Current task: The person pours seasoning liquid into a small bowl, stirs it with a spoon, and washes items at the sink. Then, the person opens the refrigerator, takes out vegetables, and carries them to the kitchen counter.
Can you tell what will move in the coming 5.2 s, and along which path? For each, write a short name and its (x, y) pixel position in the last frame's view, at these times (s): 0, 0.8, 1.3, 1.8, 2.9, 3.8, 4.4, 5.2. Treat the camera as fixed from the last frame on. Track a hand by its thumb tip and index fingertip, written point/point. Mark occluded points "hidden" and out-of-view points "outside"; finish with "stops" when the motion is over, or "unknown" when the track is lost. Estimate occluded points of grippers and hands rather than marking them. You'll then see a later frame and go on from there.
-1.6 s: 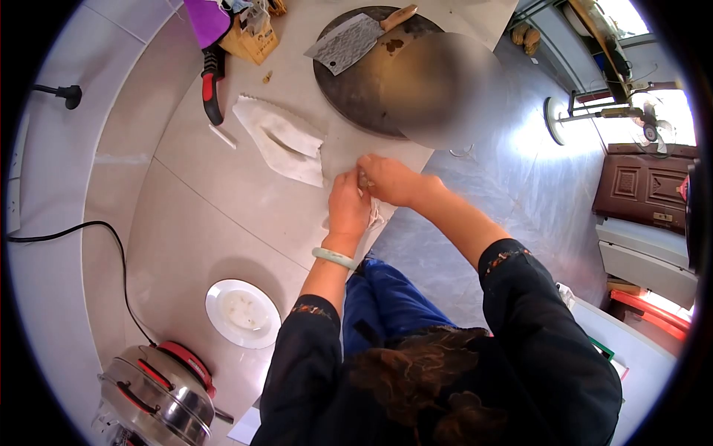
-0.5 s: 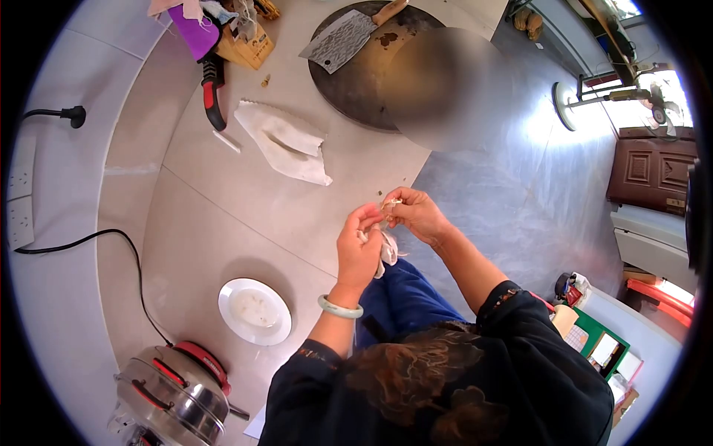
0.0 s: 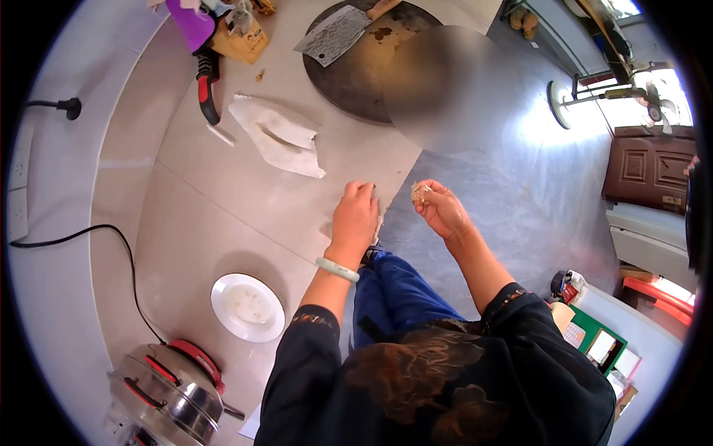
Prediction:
small beige cloth: (377, 224) (399, 204) (397, 201) (387, 255) outside outside (198, 424) (193, 424)
clump of vegetable scraps: (420, 193) (430, 211) (437, 215) (409, 209) (304, 436) outside (185, 408) hidden
left hand: (374, 199)/(370, 186) (399, 173)/(397, 173) (401, 175)/(399, 176) (379, 216)/(378, 215) outside outside (187, 421)/(186, 417) (184, 420)/(183, 415)
right hand: (420, 191)/(420, 188) (440, 207)/(439, 205) (450, 209)/(450, 207) (419, 207)/(416, 206) outside outside (180, 419)/(182, 419) (179, 411)/(180, 410)

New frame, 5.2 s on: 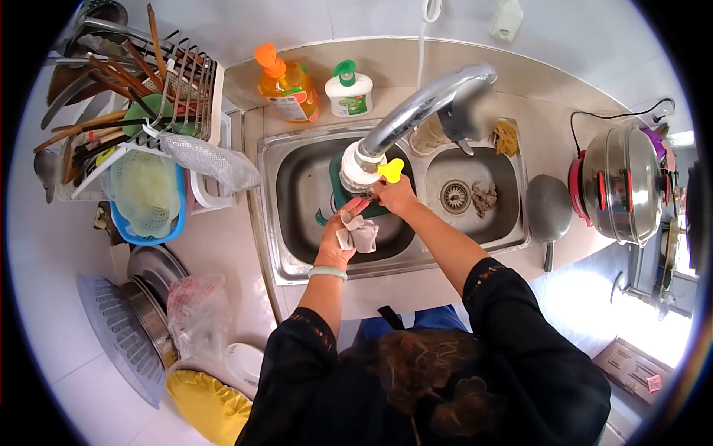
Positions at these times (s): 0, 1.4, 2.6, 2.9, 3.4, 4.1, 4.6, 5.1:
small beige cloth: (359, 233) (332, 287) (343, 294) (273, 314) hidden hidden hidden hidden
left hand: (343, 207)/(360, 199) (319, 265)/(329, 250) (320, 274)/(329, 262) (266, 316)/(254, 298) (270, 319)/(255, 311) (447, 337)/(438, 331) (577, 281)/(574, 277) (610, 215)/(609, 215)
right hand: (372, 185)/(372, 186) (374, 188)/(374, 178) (378, 219)/(374, 204) (414, 249)/(418, 249) (480, 307)/(478, 305) (559, 349)/(556, 347) (583, 338)/(581, 336) (601, 324)/(599, 324)

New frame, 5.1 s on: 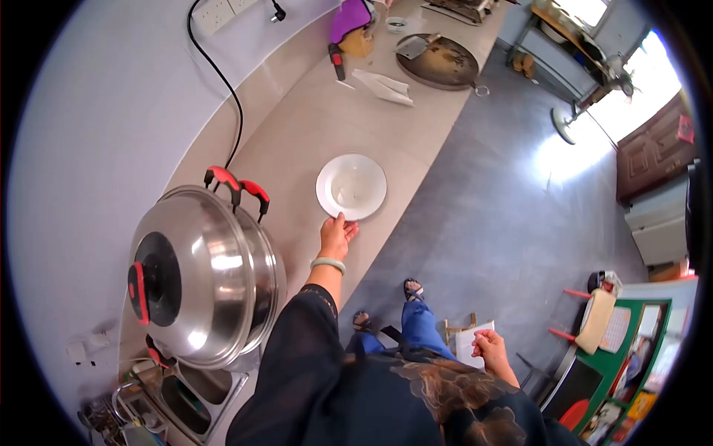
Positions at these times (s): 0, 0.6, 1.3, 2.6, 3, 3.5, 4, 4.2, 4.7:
white plate: (351, 187) (369, 224) (275, 438) (166, 427) outside (194, 442) (210, 434) (294, 427) (372, 241)
left hand: (341, 214)/(344, 214) (362, 254)/(361, 248) (294, 442)/(292, 436) (182, 432)/(173, 427) outside unknown
right hand: (479, 333)/(477, 333) (489, 252)/(487, 254) (381, 348)/(383, 348) (279, 412)/(284, 410) (167, 383)/(171, 381) unknown

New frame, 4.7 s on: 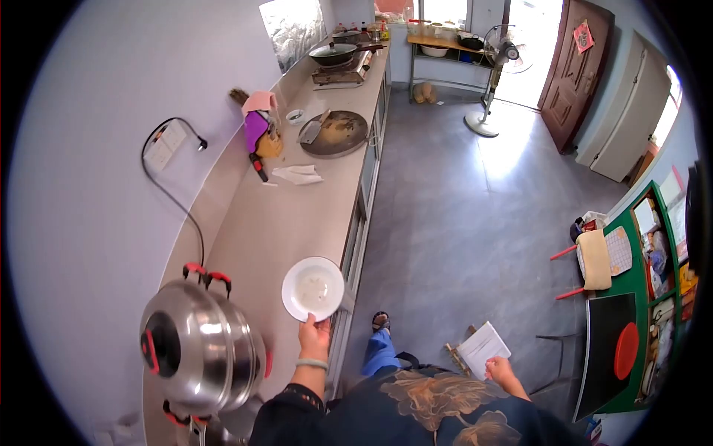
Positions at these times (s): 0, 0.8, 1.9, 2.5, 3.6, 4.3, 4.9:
white plate: (313, 289) (289, 217) hidden hidden hidden hidden hidden
left hand: (310, 315)/(307, 308) (297, 230)/(293, 228) (477, 117)/(476, 119) (541, 129)/(540, 133) (596, 141)/(595, 142) (625, 150)/(624, 149) (648, 180)/(647, 178)
right hand: (488, 366)/(486, 365) (507, 319)/(506, 323) (519, 222)/(518, 227) (574, 158)/(573, 162) (623, 166)/(621, 169) (640, 180)/(641, 184) (646, 197)/(645, 199)

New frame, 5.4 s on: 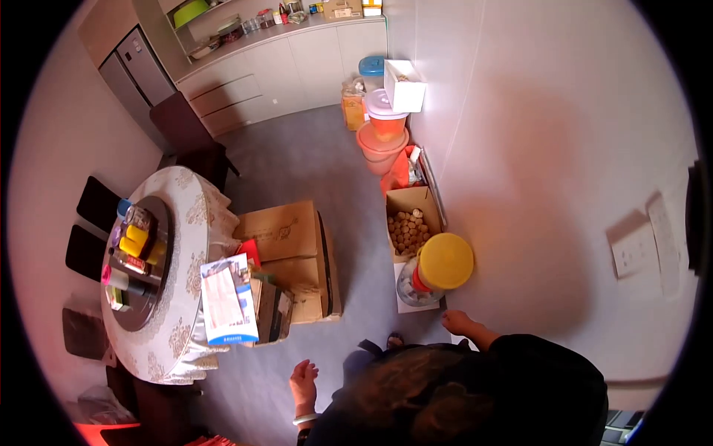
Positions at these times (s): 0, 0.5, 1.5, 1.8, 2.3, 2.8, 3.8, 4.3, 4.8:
gray refrigerator door: (147, 69) (147, 69) (147, 69) (147, 69) (147, 69) (147, 69) (147, 69) (147, 69) (171, 68)
left hand: (307, 366)/(308, 362) (264, 225)/(266, 223) (201, 107)/(200, 110) (209, 76)/(210, 76) (216, 73)/(216, 74) (176, 75)/(175, 74) (142, 110)/(140, 112) (146, 103)/(144, 102) (149, 95)/(151, 94)
right hand: (442, 323)/(443, 320) (439, 277)/(443, 281) (341, 121)/(345, 123) (342, 111)/(346, 113) (320, 83)/(321, 83) (251, 79)/(253, 81) (175, 90)/(176, 89) stops

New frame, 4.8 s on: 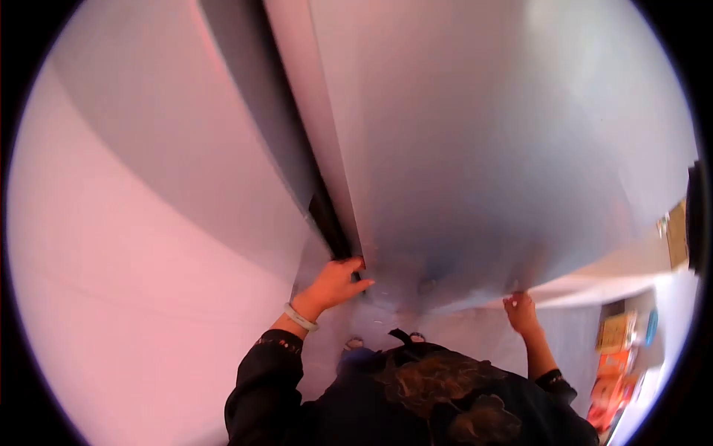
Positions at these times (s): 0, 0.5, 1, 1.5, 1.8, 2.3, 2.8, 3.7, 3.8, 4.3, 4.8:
gray refrigerator door: (490, 167) (536, 203) (543, 218) (574, 318) (565, 349) (553, 342) (553, 346) (559, 335) stops
green vegetables in a clear plastic bag: hidden hidden hidden (421, 199) (421, 199) (421, 199) (422, 196) (424, 206) (420, 211) (414, 217) (415, 219)
left hand: (370, 282)/(366, 265) (416, 264)/(415, 248) (425, 351)/(436, 324) (415, 376)/(431, 353) (433, 388)/(459, 373) (411, 262)/(413, 251) (423, 209)/(411, 207) (409, 224)/(417, 231) (406, 230)/(413, 236) (400, 237)/(409, 240) (398, 235)/(406, 237)
right hand: (506, 302)/(515, 293) (483, 349)/(496, 338) (440, 391)/(454, 379) (468, 403)/(491, 390) (474, 408)/(505, 398) (516, 405)/(526, 404) (511, 418)/(517, 418) (504, 404)/(506, 401) (471, 398)/(473, 397) (421, 264)/(418, 265) (414, 235)/(412, 235)

